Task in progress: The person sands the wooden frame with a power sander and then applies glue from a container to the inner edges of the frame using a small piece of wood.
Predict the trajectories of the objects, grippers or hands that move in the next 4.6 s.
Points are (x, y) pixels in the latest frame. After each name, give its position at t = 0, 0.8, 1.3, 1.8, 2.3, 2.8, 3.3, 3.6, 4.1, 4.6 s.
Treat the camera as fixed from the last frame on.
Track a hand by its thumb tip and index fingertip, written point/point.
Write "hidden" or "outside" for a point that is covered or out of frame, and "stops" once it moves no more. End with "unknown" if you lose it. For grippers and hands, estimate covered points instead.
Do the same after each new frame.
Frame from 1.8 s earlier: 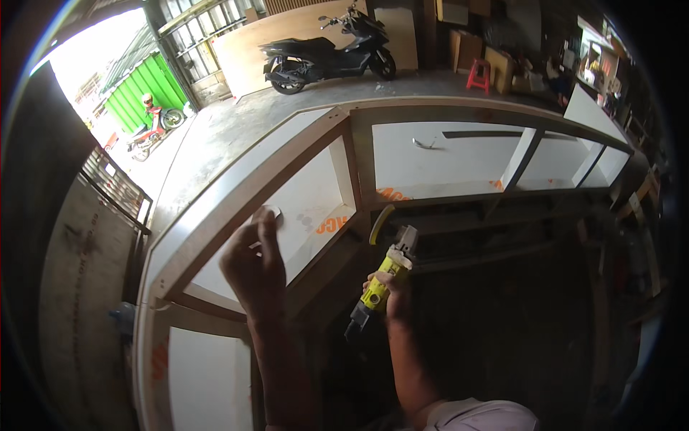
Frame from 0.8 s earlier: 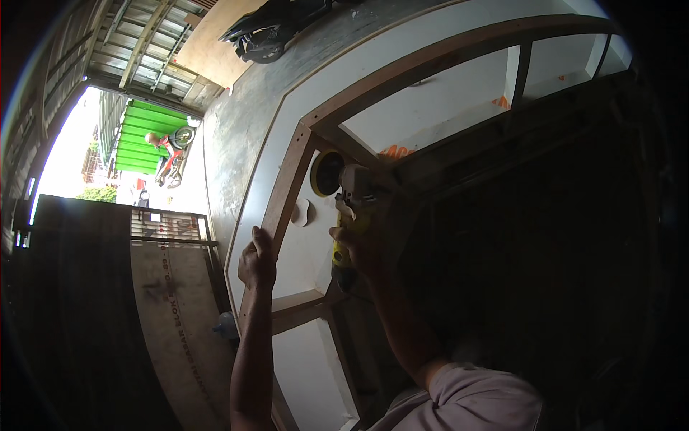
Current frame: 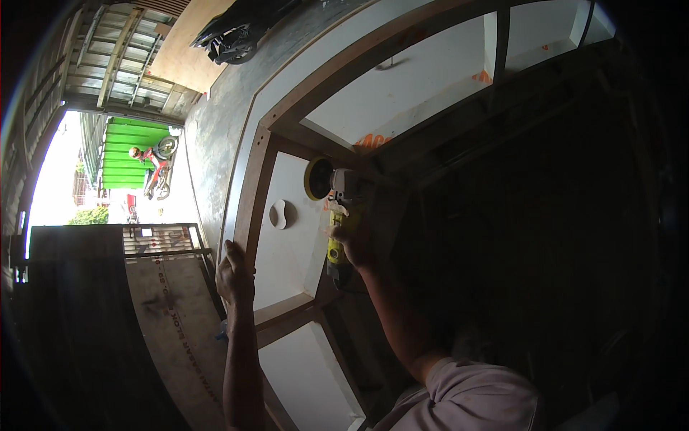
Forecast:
yellow power sander: (339, 219) (361, 220) (357, 219) (342, 218) (321, 213) (344, 215) (361, 217) (363, 218) (366, 220) (434, 238)
left hand: (226, 241)/(247, 257) (219, 246)/(241, 263) (222, 243)/(244, 262) (225, 243)/(246, 259) (226, 243)/(247, 260) (224, 243)/(244, 264) (219, 245)/(242, 261) (220, 246)/(242, 262) (220, 245)/(240, 261) (349, 215)/(343, 190)
right hand: (327, 231)/(331, 213) (354, 227)/(356, 216) (349, 227)/(352, 216) (334, 231)/(337, 213) (309, 233)/(315, 206) (335, 230)/(337, 212) (354, 226)/(357, 213) (356, 226)/(358, 210) (358, 228)/(362, 211) (428, 244)/(428, 243)

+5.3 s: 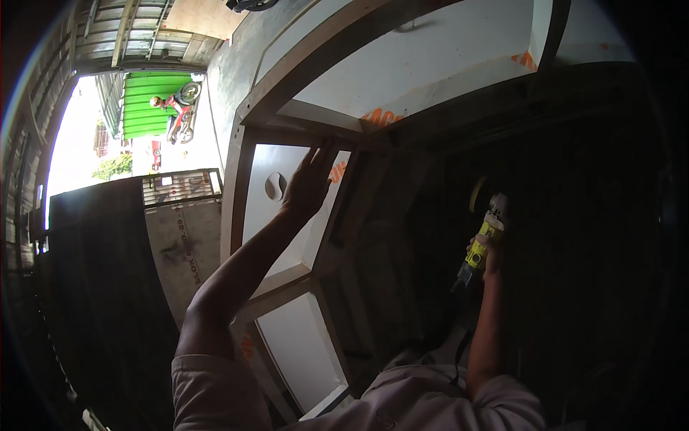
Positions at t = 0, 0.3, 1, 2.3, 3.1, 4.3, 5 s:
yellow power sander: (484, 234) (474, 230) (342, 219) (325, 207) (341, 207) (354, 205) (387, 216)
left hand: (332, 177)/(333, 143) (317, 185)/(320, 152) (228, 250)/(232, 243) (228, 237)/(235, 230) (221, 237)/(241, 240) (219, 238)/(240, 245) (218, 245)/(220, 241)
right hand: (479, 237)/(477, 236) (469, 234)/(469, 230) (329, 234)/(336, 212) (313, 222)/(320, 198) (331, 218)/(336, 199) (342, 218)/(344, 194) (379, 220)/(384, 205)

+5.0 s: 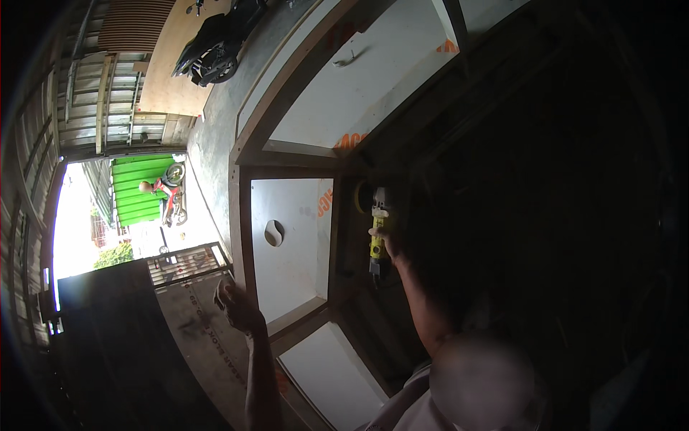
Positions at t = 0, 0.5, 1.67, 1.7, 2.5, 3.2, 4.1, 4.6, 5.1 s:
yellow power sander: (378, 228) (455, 228) (359, 244) (353, 244) (305, 229) (304, 228) (315, 225) (369, 226) (422, 216)
left hand: (231, 287)/(232, 286) (309, 204)/(305, 176) (250, 262)/(218, 241) (250, 265)/(218, 246) (253, 267)/(255, 262) (250, 269)/(252, 266) (244, 267)/(253, 272) (265, 249)/(241, 229) (288, 199)/(292, 170)
right hand: (371, 234)/(373, 220) (448, 229)/(450, 224) (350, 240)/(352, 228) (344, 241)/(347, 230) (297, 237)/(301, 233) (296, 241)/(299, 232) (307, 239)/(312, 217) (359, 232)/(366, 216) (412, 219)/(417, 209)

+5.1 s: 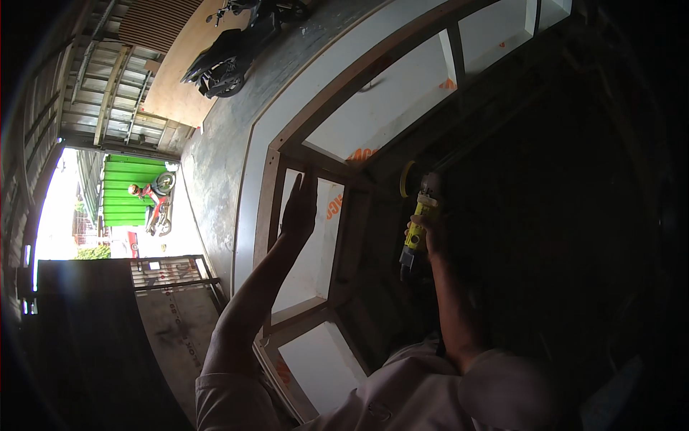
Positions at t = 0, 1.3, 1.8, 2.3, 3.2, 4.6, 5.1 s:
yellow power sander: (421, 218) (331, 225) (374, 237) (478, 229) (484, 223) (520, 226) (533, 203)
left hand: (306, 196)/(316, 170) (252, 233)/(258, 235) (268, 239)/(263, 234) (273, 354)/(241, 335) (274, 328)/(258, 328) (264, 264)/(260, 263) (359, 243)/(347, 245)
right hand: (413, 219)/(416, 213) (323, 235)/(326, 217) (367, 237)/(369, 234) (471, 227)/(470, 224) (478, 224)/(476, 223) (518, 219)/(513, 220) (531, 196)/(526, 204)

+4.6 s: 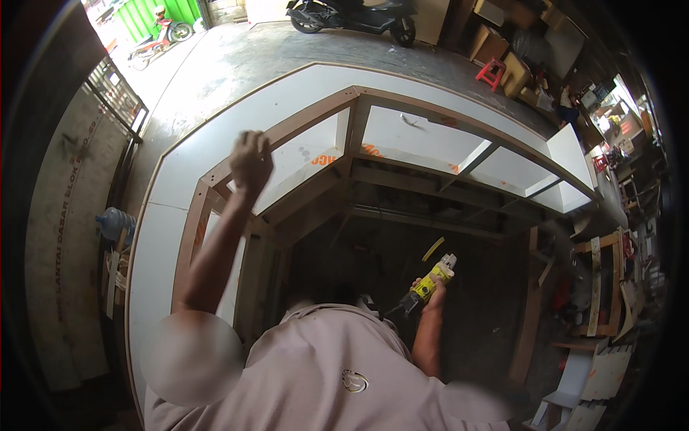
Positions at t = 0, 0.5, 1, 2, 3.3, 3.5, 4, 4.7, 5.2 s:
yellow power sander: (430, 281) (446, 277) (435, 304) (429, 295) (393, 285) (395, 287) (410, 274) (415, 272) (429, 276)
left hand: (266, 140)/(263, 136) (313, 200)/(303, 194) (323, 167)/(315, 147) (278, 189)/(277, 171) (252, 228)/(255, 230) (276, 253)/(279, 259) (375, 285)/(369, 296) (315, 245)/(318, 250) (274, 204)/(261, 213)
right hand: (433, 275)/(427, 275) (448, 271)/(440, 275) (440, 297)/(432, 300) (432, 290)/(425, 293) (399, 271)/(390, 277) (400, 276)/(391, 281) (416, 260)/(406, 266) (420, 259)/(412, 262) (433, 262)/(425, 270)

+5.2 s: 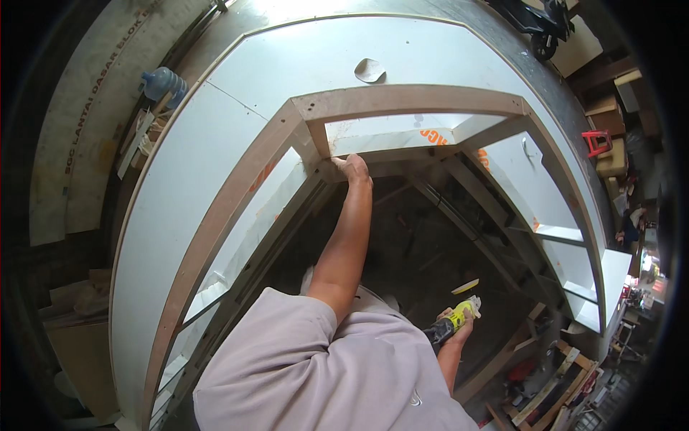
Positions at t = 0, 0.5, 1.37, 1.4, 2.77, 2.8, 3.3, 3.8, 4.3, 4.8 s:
yellow power sander: (455, 317) (467, 298) (458, 302) (459, 302) (459, 306) (459, 305) (459, 302) (457, 304) stops
left hand: (355, 155)/(334, 154) (345, 158)/(338, 156) (324, 149)/(322, 150) (324, 149)/(321, 149) (325, 163)/(315, 159) (325, 162)/(315, 157) (329, 165)/(325, 162) (348, 139)/(359, 147) (307, 150)/(317, 153) (369, 186)/(358, 151)
right hand: (468, 308)/(456, 308) (480, 289)/(468, 288) (474, 290)/(461, 290) stops

